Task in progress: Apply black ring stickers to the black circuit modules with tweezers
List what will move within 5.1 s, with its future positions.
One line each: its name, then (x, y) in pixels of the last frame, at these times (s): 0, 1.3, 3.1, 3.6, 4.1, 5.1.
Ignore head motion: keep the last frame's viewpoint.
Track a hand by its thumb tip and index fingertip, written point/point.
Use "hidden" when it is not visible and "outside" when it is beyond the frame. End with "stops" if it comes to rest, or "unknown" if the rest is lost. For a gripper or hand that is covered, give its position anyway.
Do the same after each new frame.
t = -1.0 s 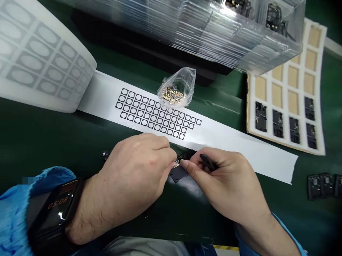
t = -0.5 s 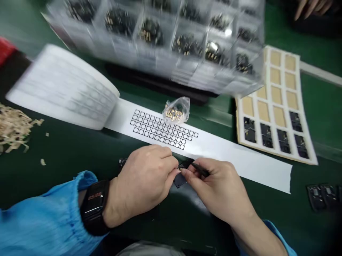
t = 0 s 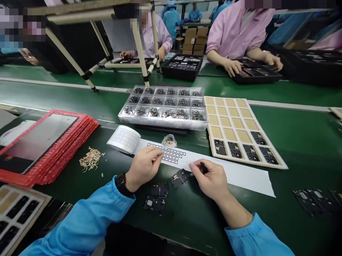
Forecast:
black tweezers: (203, 168) hidden hidden hidden (174, 174) (181, 169)
black circuit module: (180, 178) (177, 179) (162, 191) stops
left hand: (161, 154)/(164, 155) (167, 146)/(164, 145) unknown
right hand: (191, 162)/(193, 170) (183, 179)/(179, 167) unknown

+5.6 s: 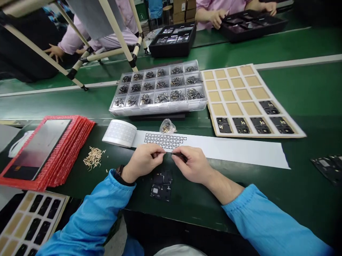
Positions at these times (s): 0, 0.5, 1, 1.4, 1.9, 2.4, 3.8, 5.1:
black tweezers: (181, 156) (179, 157) (182, 154) (180, 155) (180, 152) (178, 153) (161, 149) (193, 159)
black circuit module: (166, 177) (166, 177) (166, 177) (166, 177) (166, 177) (166, 177) (166, 177) (181, 167)
left hand: (164, 153)/(165, 156) (168, 159)/(170, 160) (164, 159)/(168, 158) (166, 158)/(169, 156) (165, 159)/(169, 157) (161, 163)/(171, 160) (150, 156)/(154, 155) (171, 166)/(172, 168)
right hand: (174, 157)/(171, 157) (170, 159)/(170, 166) (171, 154)/(172, 162) (170, 155)/(171, 162) (168, 154)/(171, 161) (167, 156)/(172, 165) (146, 152)/(154, 159) (188, 171)/(192, 168)

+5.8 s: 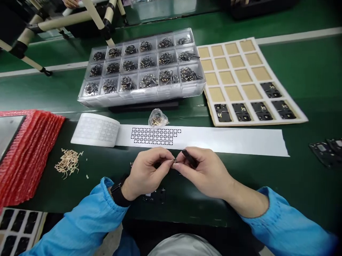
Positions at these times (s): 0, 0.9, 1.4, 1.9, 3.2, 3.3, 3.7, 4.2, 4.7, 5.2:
black tweezers: (190, 159) (37, 179) (206, 139) (189, 161) (196, 148) (195, 148) (195, 147) (195, 149) (196, 151) (199, 153)
tiny gold and black contact piece: (175, 161) (170, 167) (166, 171) (176, 184) (172, 163) (172, 163) (172, 164) (173, 162) stops
right hand: (174, 164)/(178, 168) (51, 186)/(46, 191) (193, 142)/(190, 141) (183, 159)/(183, 163) (181, 153)/(188, 152) (181, 152)/(186, 152) (180, 153)/(186, 152) (179, 153)/(185, 154) (181, 155)/(186, 154) (182, 157)/(185, 155)

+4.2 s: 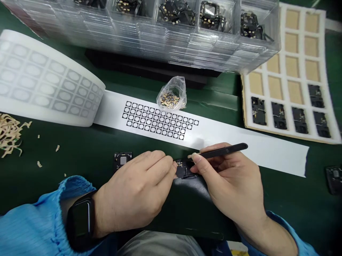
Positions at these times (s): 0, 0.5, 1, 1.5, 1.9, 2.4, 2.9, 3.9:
black tweezers: (216, 153) (217, 156) (222, 160) (219, 165) (217, 166) (224, 161) (220, 161) (218, 172)
right hand: (192, 154)/(198, 155) (192, 157)/(199, 155) (195, 160)/(200, 158) (193, 163)/(194, 161) (190, 165)/(194, 162) (196, 161)/(197, 160) (195, 162)/(196, 160) (187, 168)/(190, 163)

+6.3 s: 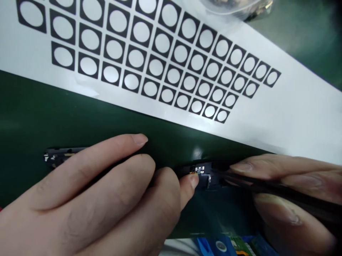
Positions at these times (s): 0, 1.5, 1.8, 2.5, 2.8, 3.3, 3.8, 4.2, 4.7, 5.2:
black tweezers: hidden hidden hidden hidden (234, 183) hidden (321, 225) (305, 229) (297, 225) (308, 229)
black circuit module: (202, 176) hidden hidden (205, 174) (201, 171) hidden (244, 230) (235, 232) (229, 226) (234, 230)
tiny gold and black contact piece: (198, 171) hidden hidden (194, 166) (194, 162) hidden (259, 219) (249, 224) (244, 216) (247, 220)

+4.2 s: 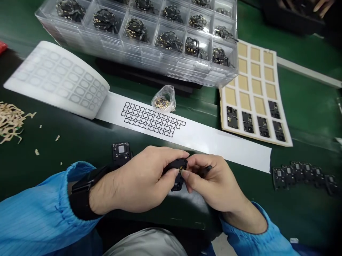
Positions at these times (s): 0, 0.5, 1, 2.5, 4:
left hand: (177, 171)/(189, 175) (178, 169)/(197, 168) (179, 169)/(201, 160) (175, 172)/(195, 173) (178, 164)/(200, 154)
right hand: (180, 174)/(187, 183) (181, 172)/(186, 180) (181, 171)/(186, 178) (180, 172)/(185, 181) (181, 168)/(180, 173)

